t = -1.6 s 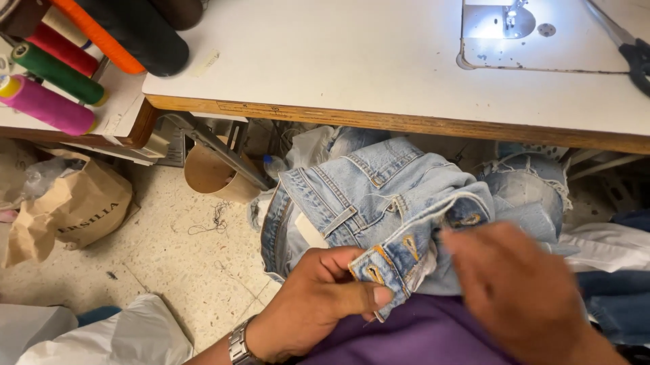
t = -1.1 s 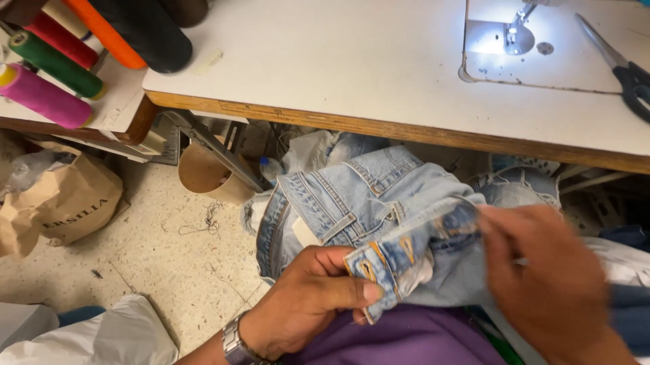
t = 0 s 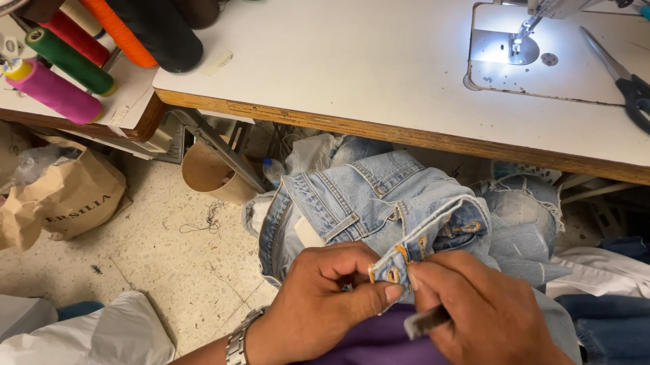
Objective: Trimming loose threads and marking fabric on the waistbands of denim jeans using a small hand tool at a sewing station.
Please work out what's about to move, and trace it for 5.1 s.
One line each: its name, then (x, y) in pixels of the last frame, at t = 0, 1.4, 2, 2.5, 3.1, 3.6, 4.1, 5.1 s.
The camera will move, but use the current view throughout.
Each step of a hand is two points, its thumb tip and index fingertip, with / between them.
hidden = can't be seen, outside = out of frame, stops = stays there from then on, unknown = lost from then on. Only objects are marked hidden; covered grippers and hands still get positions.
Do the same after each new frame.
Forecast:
light blue denim jeans: (376, 215) (384, 221) (373, 223) (375, 219) (382, 223) (383, 226) (387, 225) (393, 226)
small dark metal thread snips: (427, 321) (442, 339) (385, 316) (421, 311) (480, 303) (424, 322) (472, 294) (431, 282)
left hand: (400, 291)/(375, 297) (389, 296)/(383, 294) (392, 323)/(390, 299) (389, 318)/(379, 300) (401, 290)/(375, 293) (404, 295)/(372, 305) (411, 289)/(406, 281) (402, 286)/(377, 308)
right hand: (422, 283)/(416, 265) (419, 319)/(407, 293) (420, 312)/(436, 289) (431, 340)/(405, 295) (437, 286)/(435, 279) (434, 283)/(426, 279) (443, 305)/(448, 256) (447, 292)/(442, 269)

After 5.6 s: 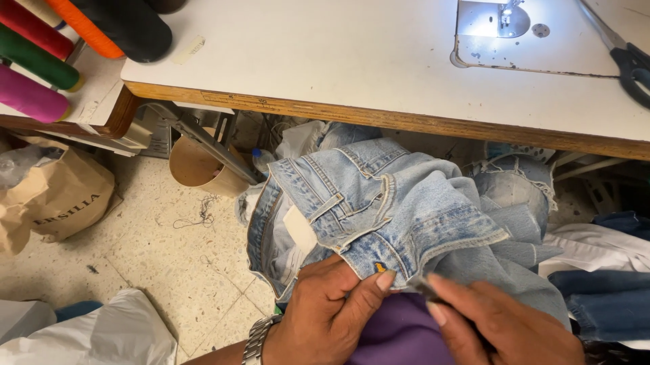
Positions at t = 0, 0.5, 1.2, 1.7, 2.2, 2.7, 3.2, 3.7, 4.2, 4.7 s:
small dark metal thread snips: (429, 291) (420, 276) (480, 315) (411, 305) (509, 314) (444, 278) (427, 282) (422, 278) (418, 276) (417, 351)
left hand: (387, 278)/(370, 298) (389, 280)/(373, 299) (390, 280)/(371, 300) (391, 298)/(381, 306) (389, 277)/(363, 299) (388, 282)/(400, 296) (398, 283)/(402, 297) (400, 289)/(381, 307) (399, 289)/(376, 306) (399, 288)/(374, 302)
right hand: (440, 306)/(433, 266) (436, 285)/(435, 264) (444, 318)/(458, 269) (423, 299)/(417, 278) (455, 299)/(465, 297) (439, 284)/(443, 240) (436, 287)/(438, 269) (437, 283)/(436, 269) (431, 283)/(432, 274) outside/(417, 337)

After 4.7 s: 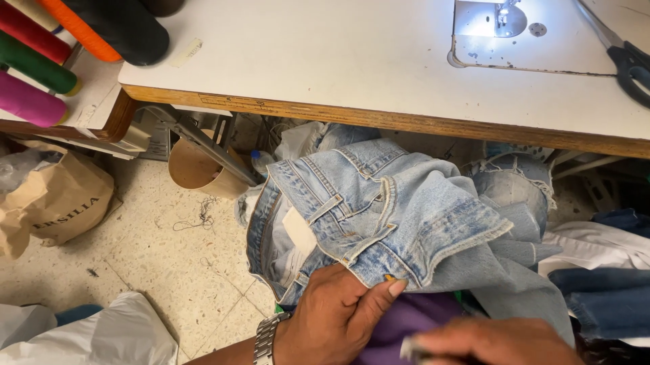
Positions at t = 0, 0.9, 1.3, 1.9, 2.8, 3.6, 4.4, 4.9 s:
small dark metal thread snips: (414, 350) (419, 277) (431, 287) (448, 302) (421, 279) (432, 287) (474, 312) (435, 333)
left hand: (395, 288)/(370, 302) (398, 293)/(378, 306) (399, 292)/(384, 299) (402, 290)/(387, 302) (397, 290)/(414, 295) (396, 288)/(374, 312) (400, 291)/(384, 308) (404, 290)/(379, 305)
right hand: outside/(415, 336) (433, 283)/(434, 274) (429, 310)/(433, 278) (411, 314)/(424, 266) (432, 282)/(433, 272) (439, 288)/(443, 273) (450, 314)/(449, 286) (444, 308)/(430, 309)

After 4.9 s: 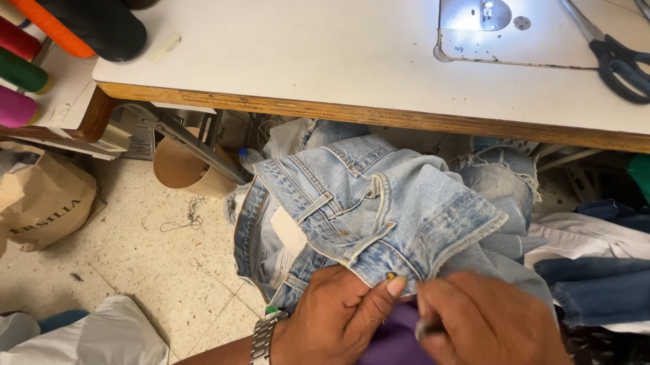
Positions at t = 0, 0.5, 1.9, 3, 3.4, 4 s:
light blue denim jeans: (371, 215) (373, 214) (368, 217) (356, 215) (348, 219) (356, 223)
small dark metal thread snips: (429, 327) (466, 292) (456, 287) (425, 278) (413, 275) hidden
left hand: (397, 286)/(373, 301) (399, 283)/(406, 291) (397, 286)/(404, 312) (377, 279)/(372, 301) (382, 289)/(389, 287) (386, 298)/(381, 307)
right hand: (437, 303)/(424, 304) (423, 287)/(416, 264) (414, 289)/(406, 287) (422, 278)/(406, 248) (417, 285)/(407, 258) (424, 299)/(407, 278)

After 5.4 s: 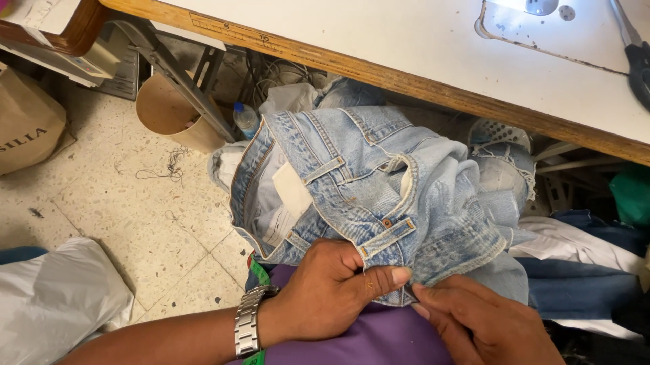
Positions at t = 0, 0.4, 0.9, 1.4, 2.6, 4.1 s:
light blue denim jeans: (371, 193) (374, 193) (375, 193) (379, 190) (382, 188) (388, 185)
small dark metal thread snips: (414, 292) (470, 306) (465, 297) (431, 297) (472, 259) (428, 259)
left hand: (405, 274)/(366, 292) (405, 278)/(365, 288) (412, 284)/(389, 276) (414, 272)/(369, 269) (406, 254)/(364, 279) (412, 255)/(398, 271)
right hand: (422, 313)/(415, 289) (436, 298)/(436, 278) (427, 287)/(428, 261) (426, 285)/(430, 269) (463, 275)/(459, 222) (434, 278)/(432, 250)

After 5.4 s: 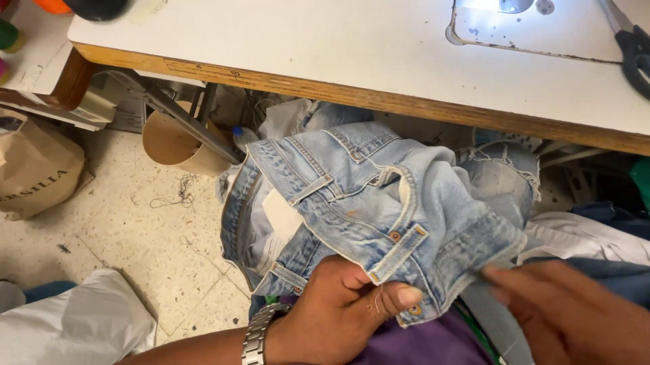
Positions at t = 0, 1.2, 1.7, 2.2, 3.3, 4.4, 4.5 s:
light blue denim jeans: (374, 213) (370, 211) (367, 211) (361, 197) (369, 204) (348, 178) (347, 179)
small dark metal thread snips: (479, 277) hidden hidden (527, 251) (568, 168) (574, 74) (543, 141)
left hand: (415, 291)/(389, 308) (419, 307)/(418, 297) (420, 301)/(431, 282) (390, 236)/(405, 204) (381, 215)/(387, 175) (383, 234)/(391, 182) (385, 236)/(392, 182)
right hand: (509, 294)/(484, 266) (472, 291)/(455, 261) (456, 312)/(437, 281) (466, 241)/(458, 237) (594, 164)/(582, 157) (600, 93)/(583, 107) (550, 159)/(549, 169)

